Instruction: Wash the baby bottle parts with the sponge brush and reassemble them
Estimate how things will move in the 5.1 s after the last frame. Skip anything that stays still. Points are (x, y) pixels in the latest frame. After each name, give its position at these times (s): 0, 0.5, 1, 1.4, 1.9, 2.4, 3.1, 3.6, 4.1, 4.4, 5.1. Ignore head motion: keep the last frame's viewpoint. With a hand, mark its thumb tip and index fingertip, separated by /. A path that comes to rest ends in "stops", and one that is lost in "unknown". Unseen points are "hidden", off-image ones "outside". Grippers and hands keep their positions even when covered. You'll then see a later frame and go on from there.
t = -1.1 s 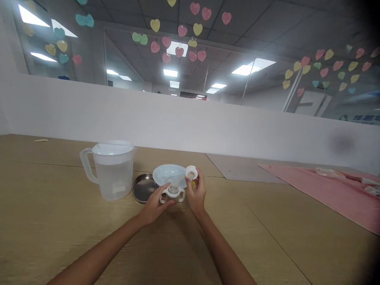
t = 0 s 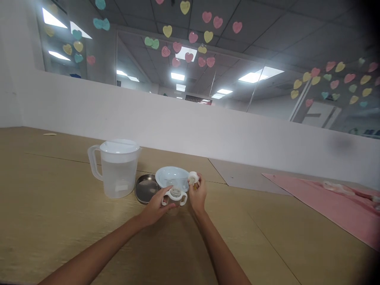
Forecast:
white screw ring: (193, 177) (186, 181) (176, 186) (171, 191) (171, 192) (171, 191) (174, 198) (161, 183) (165, 184) hidden hidden
clear silicone nipple: (192, 180) (187, 183) (180, 191) (173, 200) (172, 201) (174, 200) (182, 194) (188, 186) hidden hidden hidden
left hand: (175, 204)/(174, 186) (174, 204)/(173, 186) (164, 195)/(161, 178) (165, 199)/(172, 191) (164, 201)/(170, 189) (167, 199)/(173, 187) (172, 204)/(178, 194) (163, 185)/(162, 176) (170, 184)/(170, 179) (148, 175)/(148, 164) (133, 174)/(113, 161)
right hand: (191, 181)/(196, 174) (185, 181)/(187, 181) (175, 193)/(178, 182) (166, 201)/(167, 190) (166, 199)/(166, 193) (169, 198)/(170, 197) (187, 188)/(187, 188) (187, 185)/(190, 181) (186, 185)/(187, 182) (186, 185)/(185, 185) (188, 186)/(186, 187)

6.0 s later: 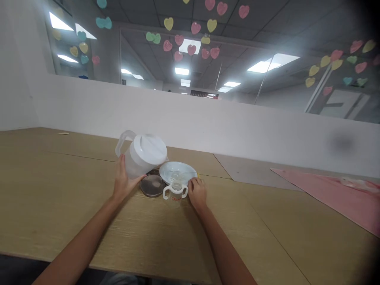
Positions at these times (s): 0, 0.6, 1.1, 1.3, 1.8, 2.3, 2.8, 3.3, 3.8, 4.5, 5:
translucent lidded pitcher: (144, 156) (134, 155) (122, 157) (123, 159) (126, 160) stops
yellow sponge brush with green handle: (199, 177) (199, 177) (199, 177) (199, 177) (199, 177) (199, 177) (201, 180) (201, 181) (200, 181) (203, 182) (207, 180)
left hand: (144, 173)/(123, 154) (141, 171)/(115, 155) (135, 167)/(108, 158) (135, 168)/(108, 159) (136, 168)/(109, 159) (138, 168)/(122, 156) (179, 174)/(179, 177) unknown
right hand: (191, 181)/(189, 182) (192, 181)/(191, 178) (192, 180)/(191, 178) (192, 181)/(191, 179) (192, 180)/(190, 179) (202, 182)/(200, 177) (201, 191)/(198, 190) (200, 190)/(197, 189) (200, 190)/(197, 189) (204, 190)/(203, 189) (217, 159)/(192, 194)

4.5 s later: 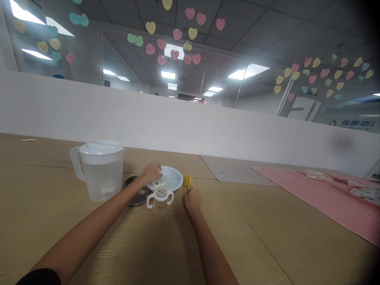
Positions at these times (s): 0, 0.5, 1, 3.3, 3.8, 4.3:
yellow sponge brush with green handle: (188, 184) (189, 183) (193, 178) (193, 178) (187, 184) (202, 174)
bottle straw with disc and weight: (160, 169) (162, 166) (164, 162) (165, 162) (161, 162) (164, 167)
right hand: (190, 192)/(188, 192) (180, 165)/(160, 205) (125, 238)/outside unknown

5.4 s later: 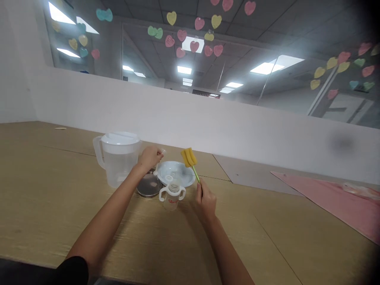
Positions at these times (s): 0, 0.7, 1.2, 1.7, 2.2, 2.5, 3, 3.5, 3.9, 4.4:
clear silicone nipple: hidden hidden hidden hidden hidden hidden hidden hidden (177, 170) (169, 161)
yellow sponge brush with green handle: (191, 163) (189, 164) (190, 166) (187, 166) (186, 173) (181, 171) (189, 166) (189, 166) (189, 167) (193, 167)
bottle straw with disc and weight: (161, 156) (149, 173) (141, 185) stops
clear bottle cap: hidden (175, 174) (177, 169) (174, 162) (181, 163) (171, 155) (151, 177) stops
left hand: (163, 155)/(160, 160) (156, 171)/(156, 169) (176, 177)/(179, 168) (177, 165)/(175, 156) (186, 158)/(181, 166) (172, 155)/(172, 146) (153, 180)/(156, 172) (180, 179)/(185, 177) (177, 173)/(180, 173) (169, 157)/(173, 153)
right hand: (199, 185)/(197, 178) (197, 185)/(196, 180) (198, 185)/(196, 181) (196, 185)/(194, 181) (195, 188)/(193, 186) (192, 187)/(190, 186) (198, 185)/(198, 183) (199, 184)/(197, 184) (199, 184)/(198, 184) (201, 183)/(200, 185)

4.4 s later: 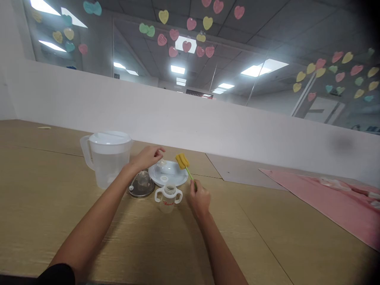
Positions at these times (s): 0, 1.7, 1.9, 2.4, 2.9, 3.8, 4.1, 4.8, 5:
white screw ring: (164, 179) (164, 179) (164, 179) (164, 160) (170, 158) (140, 177) (140, 180) (141, 187) (141, 187)
left hand: (161, 156)/(165, 153) (167, 179)/(163, 183) (167, 180)/(161, 182) (162, 153)/(166, 159) (172, 152)/(170, 153) (148, 179)/(145, 173) unknown

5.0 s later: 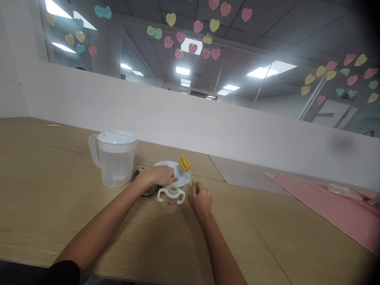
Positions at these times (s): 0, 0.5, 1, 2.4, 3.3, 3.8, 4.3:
baby bottle with white handles: (171, 198) (172, 168) (164, 161) (185, 183) (178, 198) stops
yellow sponge brush with green handle: (187, 168) (198, 160) (179, 169) (195, 183) (194, 181) stops
left hand: (177, 183)/(169, 185) (173, 176)/(177, 163) (165, 160)/(173, 154) (189, 183)/(190, 160) (154, 167)/(153, 168) (146, 178)/(146, 176) unknown
right hand: (194, 183)/(194, 186) (202, 182)/(199, 179) (192, 184)/(189, 182) (197, 191)/(196, 197) (187, 182)/(188, 175) (197, 178)/(196, 176) (190, 180)/(194, 177)

